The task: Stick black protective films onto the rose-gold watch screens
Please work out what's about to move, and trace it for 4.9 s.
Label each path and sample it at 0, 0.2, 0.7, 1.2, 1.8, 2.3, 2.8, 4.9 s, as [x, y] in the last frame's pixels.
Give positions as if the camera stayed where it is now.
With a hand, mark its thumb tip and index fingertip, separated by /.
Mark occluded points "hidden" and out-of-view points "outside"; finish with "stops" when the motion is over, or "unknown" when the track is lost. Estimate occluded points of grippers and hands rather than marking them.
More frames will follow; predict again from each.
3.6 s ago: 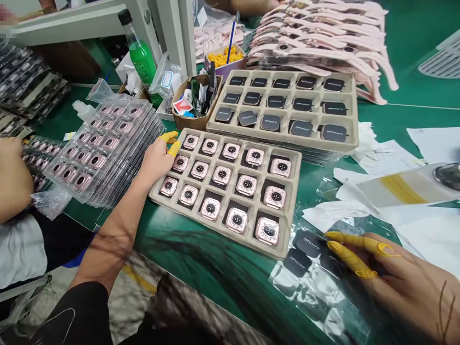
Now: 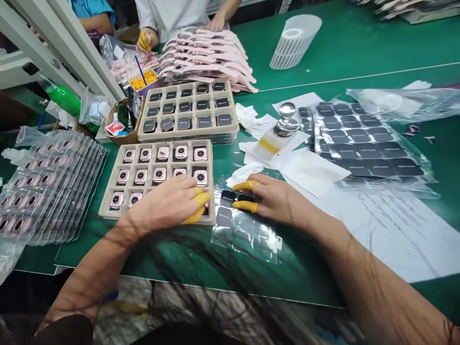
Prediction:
rose-gold watch body: [203, 208] [199, 195] [220, 210] [209, 196] [211, 193] [215, 200] [211, 201] [225, 187]
small white wiping cloth: [243, 174] [243, 174] [243, 174] [243, 174] [233, 179] [208, 191] [204, 195] hidden
left hand: [203, 204]/[202, 199] [209, 198]/[216, 186] [234, 240]/[228, 206] [223, 207]/[210, 184] [223, 220]/[214, 183] [226, 222]/[219, 187] [224, 218]/[218, 187] [251, 205]/[230, 175]

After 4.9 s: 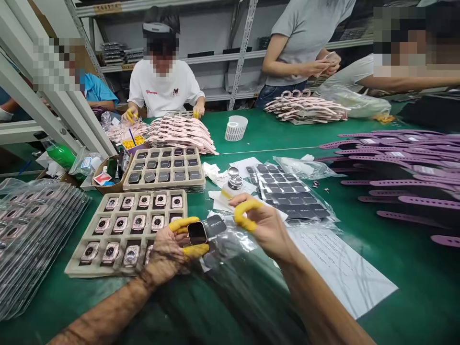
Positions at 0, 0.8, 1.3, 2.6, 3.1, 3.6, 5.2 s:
rose-gold watch body: [197, 233] [196, 233] [206, 239] [207, 240] [232, 217] [177, 255] hidden
rose-gold watch body: [175, 219] [175, 219] [175, 219] [175, 219] [175, 219] [176, 225] [200, 248]
black protective film: [216, 225] [216, 225] [211, 235] [205, 240] [232, 219] [177, 255] hidden
clear plastic backing sheet: [230, 244] [230, 244] [230, 244] [230, 244] [220, 256] [225, 264] [225, 264]
left hand: [213, 249]/[199, 222] [211, 247]/[197, 222] [212, 254]/[206, 225] [215, 255]/[209, 227] [202, 234]/[207, 244] unknown
right hand: [235, 216]/[239, 219] [220, 221]/[220, 219] [209, 235]/[215, 229] [203, 246]/[212, 219] [222, 220]/[229, 212] [177, 232]/[181, 222] [218, 220]/[219, 214]

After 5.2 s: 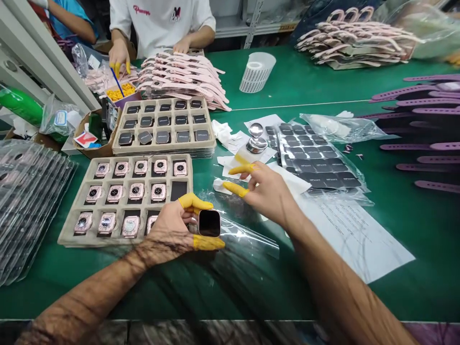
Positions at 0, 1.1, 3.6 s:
small white wiping cloth: [224, 186] [201, 209] hidden
left hand: [226, 245]/[211, 211] [216, 235]/[208, 210] [224, 242]/[218, 217]
right hand: [227, 189]/[227, 183] [211, 214]/[208, 214] [238, 187]/[239, 188]

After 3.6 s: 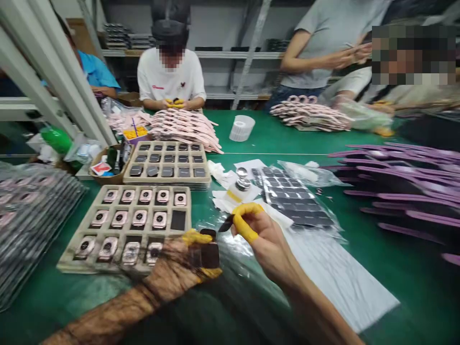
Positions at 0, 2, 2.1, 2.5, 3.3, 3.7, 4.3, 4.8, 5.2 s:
rose-gold watch body: [210, 256] [207, 247] [206, 247] [205, 241] [178, 221] stops
rose-gold watch body: [180, 199] [180, 199] [180, 199] [180, 199] [177, 201] [194, 208] [203, 245] [204, 247] [211, 268]
black protective film: [226, 224] [207, 247] [206, 247] [205, 241] [178, 221] stops
clear plastic backing sheet: [234, 254] [234, 254] [234, 254] [234, 254] [222, 255] [215, 255] [218, 261] stops
left hand: [218, 270]/[213, 245] [212, 261]/[205, 235] [214, 261]/[205, 234] [218, 257]/[207, 229] unknown
right hand: [228, 218]/[229, 219] [203, 244]/[208, 239] [206, 243]/[211, 233] [203, 237]/[203, 226] [177, 202]/[181, 197] [188, 215]/[194, 209] [199, 245]/[199, 239] [199, 246]/[201, 242] [217, 224]/[222, 222]

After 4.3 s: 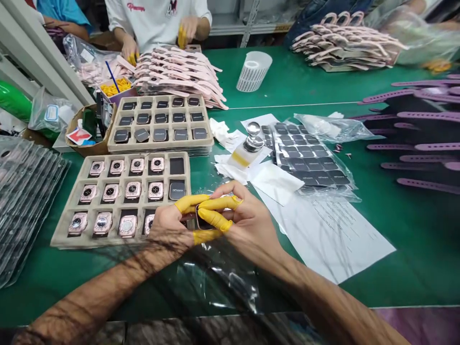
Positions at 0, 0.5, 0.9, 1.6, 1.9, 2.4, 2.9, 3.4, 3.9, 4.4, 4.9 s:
rose-gold watch body: [206, 217] [209, 220] [217, 239] [205, 219] [204, 220] [209, 222] [220, 239] [219, 242] [205, 218] stops
black protective film: hidden hidden hidden hidden hidden [202, 200] [202, 200] [219, 202] [216, 217] [208, 216] [205, 217]
small white wiping cloth: hidden hidden [223, 189] [219, 212] [208, 218] [237, 175] [230, 181] stops
left hand: [221, 234]/[212, 201] [221, 234]/[215, 202] [222, 261]/[224, 226] [220, 236]/[212, 204] [217, 237]/[212, 204] [222, 236]/[212, 206] [225, 247]/[233, 230] [226, 255]/[234, 230] [219, 231]/[212, 199] [218, 230]/[209, 199] [218, 229]/[208, 198]
right hand: [201, 219]/[201, 212] [201, 220]/[204, 215] [221, 191]/[227, 190] [228, 210]/[231, 215] [216, 213]/[214, 217] [239, 191]/[233, 173] [235, 206]/[223, 199] [230, 197]/[227, 194] [219, 214]/[212, 204] [208, 216]/[213, 204] [208, 216]/[214, 205]

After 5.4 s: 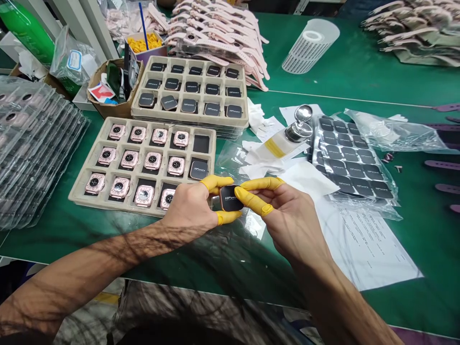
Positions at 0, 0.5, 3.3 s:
rose-gold watch body: [231, 198] [231, 195] [225, 143]
rose-gold watch body: [167, 198] [167, 198] [193, 178]
black protective film: [232, 198] [231, 195] [225, 143]
left hand: [239, 215]/[233, 181] [246, 215]/[237, 183] [191, 187]/[196, 180]
right hand: [235, 195]/[241, 188] [239, 187]/[237, 175] [239, 183]/[222, 164]

